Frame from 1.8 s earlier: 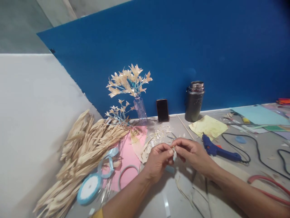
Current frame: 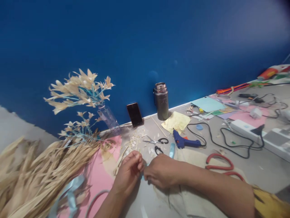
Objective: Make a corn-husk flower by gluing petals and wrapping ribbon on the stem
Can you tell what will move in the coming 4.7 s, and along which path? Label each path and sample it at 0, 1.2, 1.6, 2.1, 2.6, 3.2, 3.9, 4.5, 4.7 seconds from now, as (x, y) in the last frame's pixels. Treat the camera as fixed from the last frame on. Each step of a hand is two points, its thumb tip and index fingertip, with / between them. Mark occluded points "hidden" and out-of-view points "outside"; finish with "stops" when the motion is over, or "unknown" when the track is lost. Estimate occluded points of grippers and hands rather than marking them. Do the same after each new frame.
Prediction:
small unfinished corn-husk flower: (141, 159) (142, 161) (145, 163) (144, 163) (146, 160) (145, 166) (138, 158) (131, 153) (132, 153)
left hand: (142, 154)/(139, 159) (142, 156)/(141, 160) (145, 159)/(146, 163) (142, 161)/(145, 166) (145, 158)/(148, 164) (147, 165)/(143, 165) (139, 155)/(138, 158) (131, 149)/(132, 154) (133, 150)/(133, 155)
right hand: (150, 180)/(150, 182) (150, 159)/(148, 162) (146, 158)/(149, 162) (143, 160)/(146, 167) (146, 157)/(150, 164) (144, 164)/(147, 170) (156, 134)/(159, 136) (141, 130)/(142, 128) unknown

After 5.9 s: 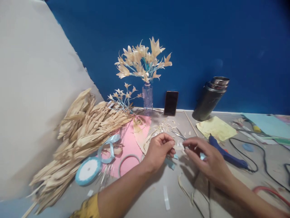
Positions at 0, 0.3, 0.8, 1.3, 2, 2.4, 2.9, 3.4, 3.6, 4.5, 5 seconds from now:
blue hot glue gun: (223, 154) (223, 154) (223, 154) (218, 148) (248, 139) (244, 139) (240, 140) (238, 141) (238, 140) (223, 145) (216, 147)
small unfinished corn-husk flower: (174, 144) (180, 148) (184, 134) (202, 123) (204, 121) (208, 122) (209, 122) (209, 123) (209, 123) (209, 122) (216, 121)
left hand: (178, 142)/(173, 143) (182, 144)/(178, 146) (188, 135)/(182, 136) (206, 117)/(203, 118) (209, 119)/(202, 121) (212, 121)/(207, 122) (213, 120)/(207, 122) (213, 121)/(208, 122) (213, 121)/(208, 122) (213, 120)/(207, 121) (222, 118)/(211, 120)
right hand: (186, 148)/(182, 147) (182, 151)/(187, 158) (211, 152)/(207, 155) (225, 154)/(219, 149) (252, 142)/(233, 147) (248, 144)/(234, 150) (244, 144)/(234, 152) (243, 146)/(231, 150) (242, 146)/(230, 146) unknown

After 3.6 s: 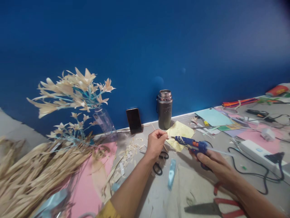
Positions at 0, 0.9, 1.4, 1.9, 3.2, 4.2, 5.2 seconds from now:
blue hot glue gun: (194, 145) (186, 153) (183, 157) (187, 162) stops
small unfinished corn-husk flower: (168, 136) (167, 136) (170, 135) (185, 144) (183, 144) (179, 143) (132, 160)
left hand: (169, 134)/(167, 136) (169, 133)/(166, 135) (172, 132)/(167, 134) (189, 143)/(179, 142) (185, 144)/(180, 143) (181, 142)/(177, 143) (129, 161)/(132, 164)

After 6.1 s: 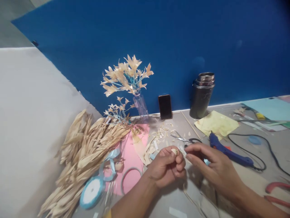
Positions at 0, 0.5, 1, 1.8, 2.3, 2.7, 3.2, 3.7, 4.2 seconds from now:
small unfinished corn-husk flower: (174, 152) (182, 156) (186, 160) (188, 160) (185, 157) (186, 157) (186, 156) stops
left hand: (179, 156)/(177, 158) (184, 159)/(181, 164) (188, 162)/(184, 170) (194, 161)/(186, 166) (192, 161)/(188, 169) (193, 167)/(190, 165) (190, 162)/(185, 163) (186, 157)/(183, 162) (188, 159)/(184, 163)
right hand: (189, 154)/(187, 156) (188, 153)/(184, 156) (186, 155)/(190, 162) (188, 152)/(190, 160) (188, 151)/(187, 159) (188, 157)/(189, 161) (187, 156)/(188, 159) (189, 152)/(187, 155) (188, 155)/(189, 162)

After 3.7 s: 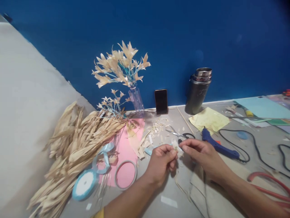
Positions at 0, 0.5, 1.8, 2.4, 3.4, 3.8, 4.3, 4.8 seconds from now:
small unfinished corn-husk flower: (177, 149) (177, 150) (176, 149) (154, 138) (142, 137) (140, 137) (143, 136) (143, 137)
left hand: (179, 151)/(176, 156) (180, 153)/(176, 157) (179, 149)/(174, 153) (155, 140)/(152, 145) (144, 137)/(142, 143) (141, 138)/(140, 146) (143, 139)/(142, 146) (144, 140)/(143, 145)
right hand: (182, 147)/(180, 149) (181, 149)/(182, 156) (185, 147)/(187, 158) (181, 145)/(189, 163) (177, 132)/(184, 140) (175, 117)/(176, 122) (171, 121)/(173, 124) (170, 125)/(166, 123)

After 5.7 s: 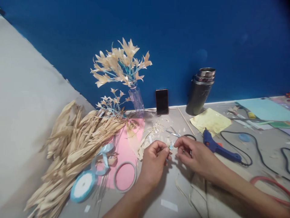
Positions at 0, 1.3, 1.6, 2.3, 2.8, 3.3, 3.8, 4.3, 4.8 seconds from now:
small unfinished corn-husk flower: (168, 147) (163, 147) (162, 146) (167, 151) (170, 153) (166, 149) (168, 151) (169, 153) (168, 140)
small corn-husk petal: (175, 149) (172, 150) (170, 152) (169, 153) (172, 154) (169, 152) (170, 152) (170, 154) hidden
left hand: (170, 148)/(168, 151) (166, 147)/(163, 151) (165, 148)/(162, 151) (166, 151)/(165, 154) (170, 153)/(167, 156) (168, 149)/(163, 153) (169, 152)/(165, 155) (169, 154)/(167, 154) (169, 143)/(168, 144)
right hand: (180, 154)/(176, 150) (175, 150)/(173, 154) (172, 150)/(173, 156) (167, 153)/(172, 158) (172, 155)/(176, 158) (171, 157)/(173, 155) (171, 150)/(174, 155) (170, 159)/(173, 161) (202, 155)/(201, 155)

